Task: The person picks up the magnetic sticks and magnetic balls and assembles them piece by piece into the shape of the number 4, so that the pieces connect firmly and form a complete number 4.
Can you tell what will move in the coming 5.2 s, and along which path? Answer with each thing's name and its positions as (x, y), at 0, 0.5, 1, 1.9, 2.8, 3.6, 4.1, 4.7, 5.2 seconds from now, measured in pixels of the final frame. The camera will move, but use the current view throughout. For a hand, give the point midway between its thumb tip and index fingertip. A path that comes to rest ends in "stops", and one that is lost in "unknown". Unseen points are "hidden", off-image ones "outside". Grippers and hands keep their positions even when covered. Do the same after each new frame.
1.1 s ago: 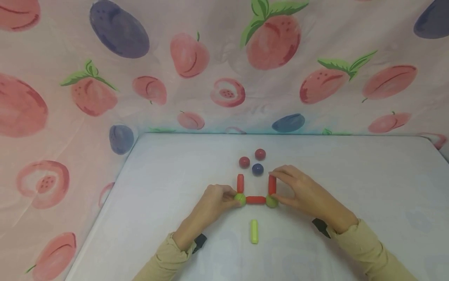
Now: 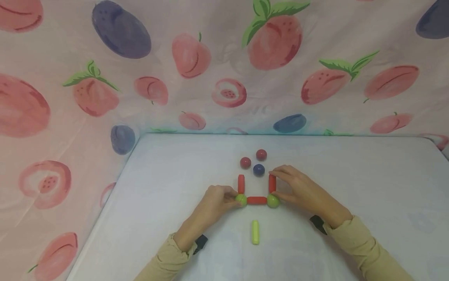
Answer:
right hand: (273, 186) (273, 185) (273, 185) (274, 186) (267, 177) (262, 172) (261, 172) (259, 172) (257, 169)

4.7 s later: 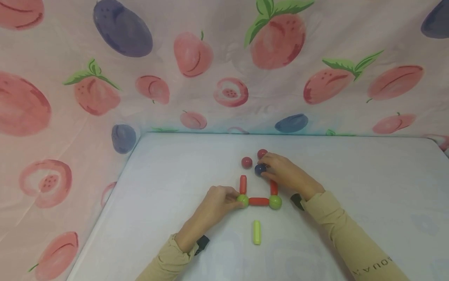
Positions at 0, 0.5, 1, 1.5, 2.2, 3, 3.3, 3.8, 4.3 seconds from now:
blue magnetic ball: (260, 169) (258, 166) (254, 165) (249, 166) (245, 168) (244, 169) stops
right hand: (261, 172) (258, 169) (254, 170) (249, 170) (245, 172) (245, 173) (246, 175) (246, 175) (253, 169)

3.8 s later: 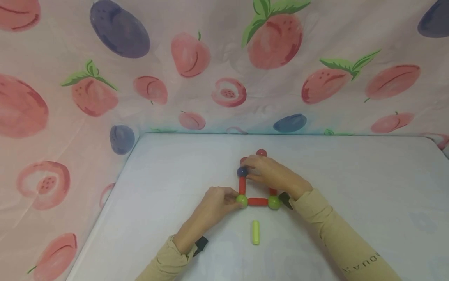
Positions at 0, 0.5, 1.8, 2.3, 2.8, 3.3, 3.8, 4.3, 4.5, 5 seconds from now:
red magnetic ball: (262, 153) hidden (262, 155) (263, 156) (264, 156) (266, 157) (268, 159) (270, 164) (271, 165) (272, 169)
left hand: (244, 201) (246, 197) (269, 199) (272, 200) (275, 201) stops
right hand: (245, 175) (252, 169) (261, 157) (261, 158) (262, 158) (264, 159) (267, 162) (269, 165) (270, 167) (271, 170)

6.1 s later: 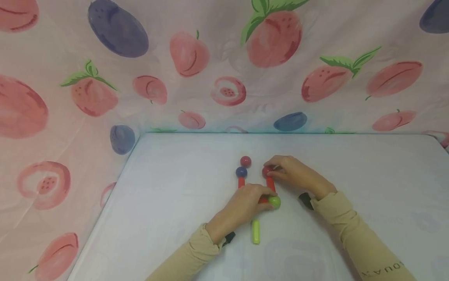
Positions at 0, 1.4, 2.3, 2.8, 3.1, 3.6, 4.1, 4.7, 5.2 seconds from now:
red magnetic stick: (271, 184) (267, 182) (264, 180) stops
green magnetic ball: (274, 201) (270, 199) (268, 197) stops
red magnetic stick: (263, 201) (259, 197) (256, 195) stops
left hand: (276, 203) (272, 200) (268, 196) stops
right hand: (267, 173) (272, 175) (274, 193) (270, 205) (267, 213) (263, 224) (258, 231) stops

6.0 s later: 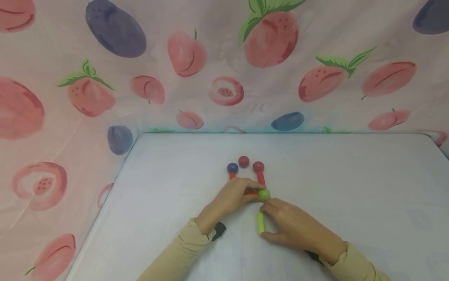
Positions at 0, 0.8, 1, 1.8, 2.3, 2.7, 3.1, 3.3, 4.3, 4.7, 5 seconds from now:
yellow-green magnetic stick: (261, 223) (265, 215) stops
right hand: (262, 224) (266, 214) (266, 213) (267, 212) (267, 212) (268, 209) (269, 199) (269, 195) (263, 176) (259, 172) (255, 168)

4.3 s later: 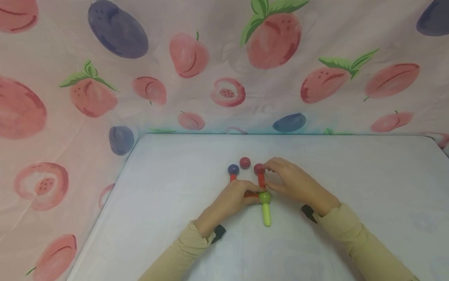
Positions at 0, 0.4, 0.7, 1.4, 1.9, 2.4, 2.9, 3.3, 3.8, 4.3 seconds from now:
right hand: (264, 178) (260, 173) (257, 169) (251, 165) (249, 165) (248, 165) (249, 164) (247, 162) (243, 165) (242, 165)

